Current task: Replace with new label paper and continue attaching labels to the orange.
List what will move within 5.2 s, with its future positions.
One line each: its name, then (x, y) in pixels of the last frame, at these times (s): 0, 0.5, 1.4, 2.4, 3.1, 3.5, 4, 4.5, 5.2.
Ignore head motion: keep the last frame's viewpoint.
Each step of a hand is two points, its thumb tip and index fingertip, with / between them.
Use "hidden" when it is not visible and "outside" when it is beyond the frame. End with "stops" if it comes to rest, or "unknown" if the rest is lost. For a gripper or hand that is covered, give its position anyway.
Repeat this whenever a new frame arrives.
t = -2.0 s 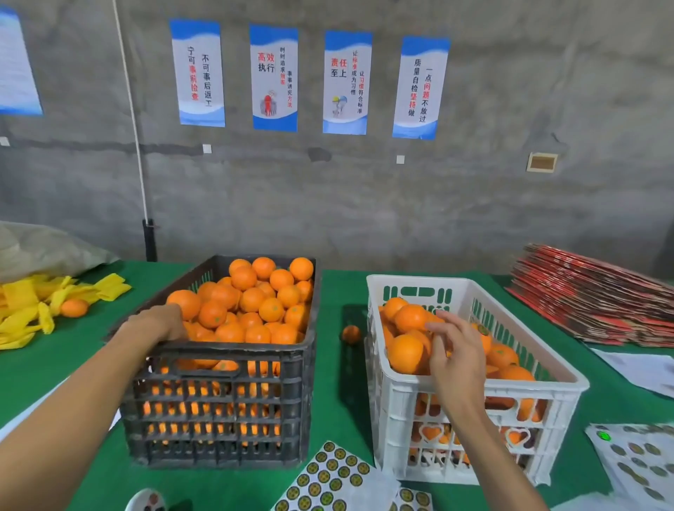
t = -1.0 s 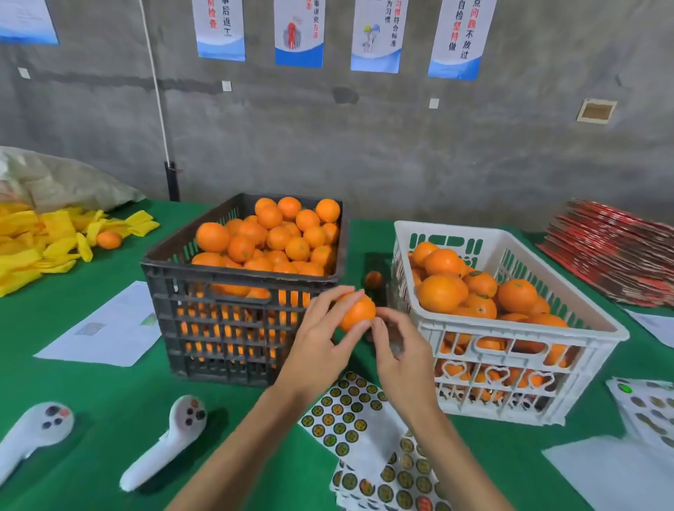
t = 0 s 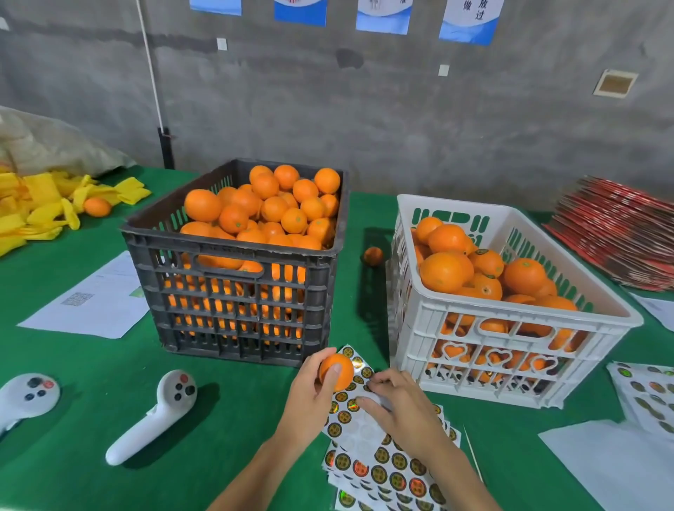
orange: (336, 372) (334, 373) (332, 374) (350, 303) (492, 250) (524, 285) stops
orange: hidden hidden hidden hidden hidden (312, 248) (333, 222) (348, 364) (339, 380)
partly used sheet of round stickers: (356, 409) (355, 410) (354, 413) (361, 386) (361, 386) (361, 386) (361, 386) (361, 386) (355, 424)
left hand: (336, 364)/(336, 348) (330, 362)/(332, 349) (328, 363)/(329, 351) (339, 290)/(346, 282) (314, 255)/(318, 231) (306, 255)/(305, 233) (350, 236)/(331, 203) (364, 368)/(347, 345) (345, 382)/(337, 369)
right hand: (359, 396)/(365, 385) (364, 384)/(363, 396) (360, 382)/(367, 389) (353, 313)/(363, 290) (454, 238)/(442, 218) (437, 237)/(424, 229) (380, 264)/(379, 235) (361, 379)/(364, 354) (363, 383)/(369, 390)

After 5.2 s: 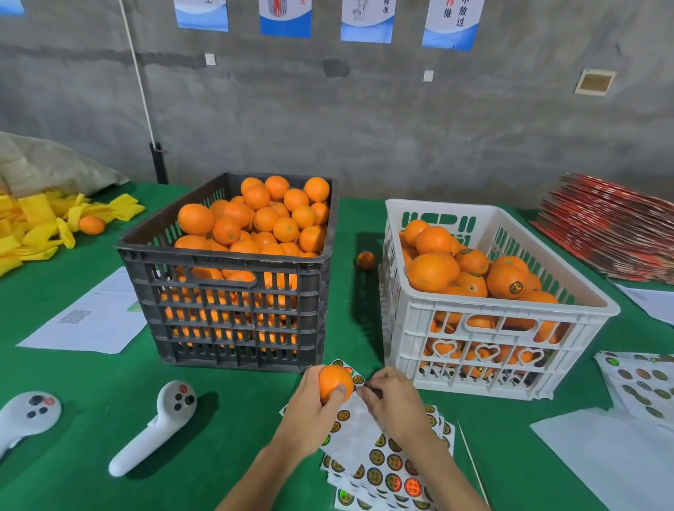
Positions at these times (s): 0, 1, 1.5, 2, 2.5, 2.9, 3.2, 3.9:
orange: (335, 382) (330, 383) (322, 378) (325, 381) (327, 383) (329, 375) (335, 318) (357, 269)
partly used sheet of round stickers: (349, 421) (343, 422) (340, 424) (340, 417) (341, 414) (343, 406) stops
left hand: (341, 384)/(333, 372) (336, 380)/(326, 368) (325, 376)/(321, 367) (328, 378)/(321, 365) (330, 380)/(322, 367) (332, 372)/(329, 359) (338, 312)/(342, 305) (357, 248)/(366, 264)
right hand: (358, 384)/(366, 391) (357, 382)/(367, 390) (345, 398)/(368, 395) (354, 386)/(351, 368) (355, 380)/(353, 379) (353, 356)/(350, 357) (354, 322)/(350, 304) (380, 264)/(379, 255)

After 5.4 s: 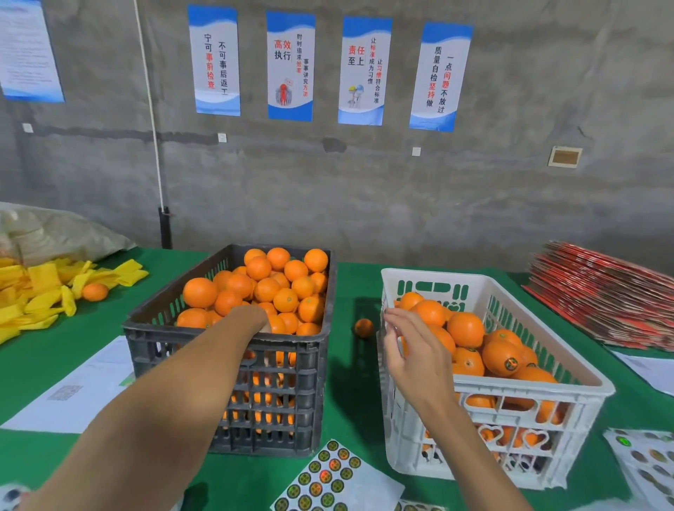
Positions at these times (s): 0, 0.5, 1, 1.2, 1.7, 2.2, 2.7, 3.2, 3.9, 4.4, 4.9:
orange: hidden hidden hidden (314, 290) (336, 410) (312, 460) (308, 460) (312, 463) (309, 461) stops
partly used sheet of round stickers: (337, 483) (337, 483) (337, 483) (337, 483) (337, 483) outside (324, 488) (332, 509) stops
left hand: (270, 325)/(250, 315) (262, 294)/(246, 288) (291, 320)/(274, 311) (326, 287)/(316, 277) (356, 423)/(343, 391) (327, 462)/(321, 456) (324, 458)/(316, 451) (329, 465)/(318, 448) (321, 458)/(315, 450) (316, 456)/(312, 448) (313, 455)/(312, 447)
right hand: (394, 330)/(388, 317) (394, 351)/(385, 338) (397, 351)/(388, 339) (377, 343)/(370, 329) (346, 434)/(351, 388) outside/(334, 494) (332, 505)/(333, 505) outside/(330, 502) outside outside outside

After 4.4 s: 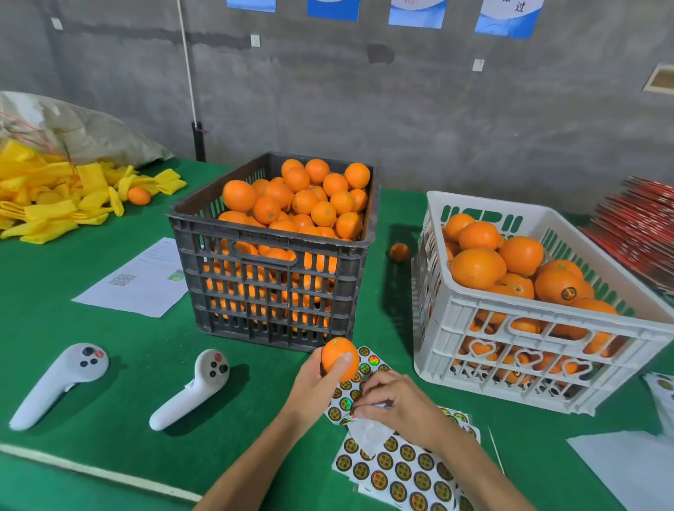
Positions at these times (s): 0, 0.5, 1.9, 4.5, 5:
partly used sheet of round stickers: (361, 400) (366, 400) (379, 388) stops
left hand: (351, 355)/(345, 350) (348, 354)/(345, 348) (347, 351)/(345, 349) (317, 230)/(303, 225) (398, 244)/(401, 239)
right hand: (352, 411)/(349, 406) (338, 428)/(336, 416) (372, 364)/(368, 376) (403, 246)/(399, 234) (388, 264)/(406, 231)

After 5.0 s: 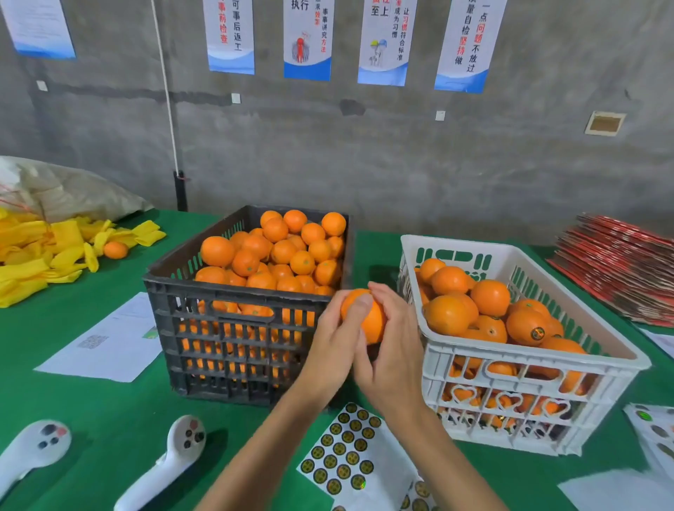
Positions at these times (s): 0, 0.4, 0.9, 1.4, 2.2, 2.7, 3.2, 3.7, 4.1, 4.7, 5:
orange: (362, 316) (336, 413) (335, 413) (336, 414) (346, 401) (405, 298) (491, 267) (514, 294) stops
orange: (217, 251) (217, 251) (217, 251) (217, 251) (217, 251) (217, 251) (217, 251) (217, 251) (218, 250) (343, 253) (374, 339)
partly used sheet of round stickers: (356, 458) (357, 469) (360, 465) (362, 467) (394, 470) stops
left hand: (371, 300)/(374, 294) (352, 408)/(343, 402) (351, 411)/(336, 402) (351, 413)/(337, 401) (363, 398)/(351, 380) (412, 283)/(402, 275) (303, 273)/(278, 258) (217, 288)/(215, 248) (211, 284)/(230, 267) (348, 258)/(339, 230) (385, 351)/(372, 323)
right hand: (361, 321)/(378, 287) (350, 460)/(356, 416) (353, 490)/(347, 473) (347, 498)/(345, 470) (371, 396)/(366, 392) (402, 322)/(427, 275) (461, 265)/(468, 236) (392, 272)/(394, 247) (376, 286)/(378, 263) (370, 284)/(370, 260) (396, 361)/(400, 329)

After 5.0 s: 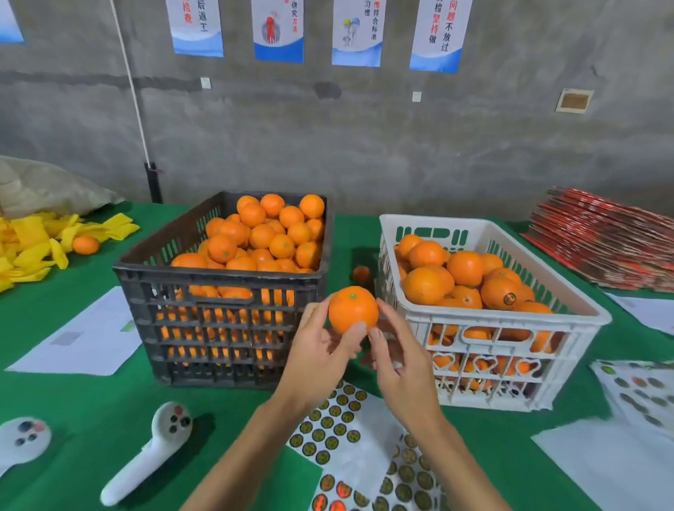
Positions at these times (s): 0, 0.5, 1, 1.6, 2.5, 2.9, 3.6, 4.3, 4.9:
orange: (353, 311) (334, 384) (329, 386) (332, 387) (332, 387) (332, 387) (331, 388) (330, 385) (325, 400)
left hand: (363, 322)/(350, 297) (345, 387)/(345, 385) (341, 385)/(338, 380) (344, 389)/(342, 383) (346, 387)/(343, 382) (345, 386)/(344, 381) (344, 386)/(341, 379) (343, 386)/(335, 377) (342, 398)/(326, 381)
right hand: (375, 331)/(378, 301) (352, 460)/(348, 427) (351, 444)/(350, 432) (348, 448)/(346, 435) (352, 449)/(350, 434) (352, 452)/(349, 436) (354, 445)/(350, 436) (353, 454)/(347, 428) (353, 444)/(350, 435)

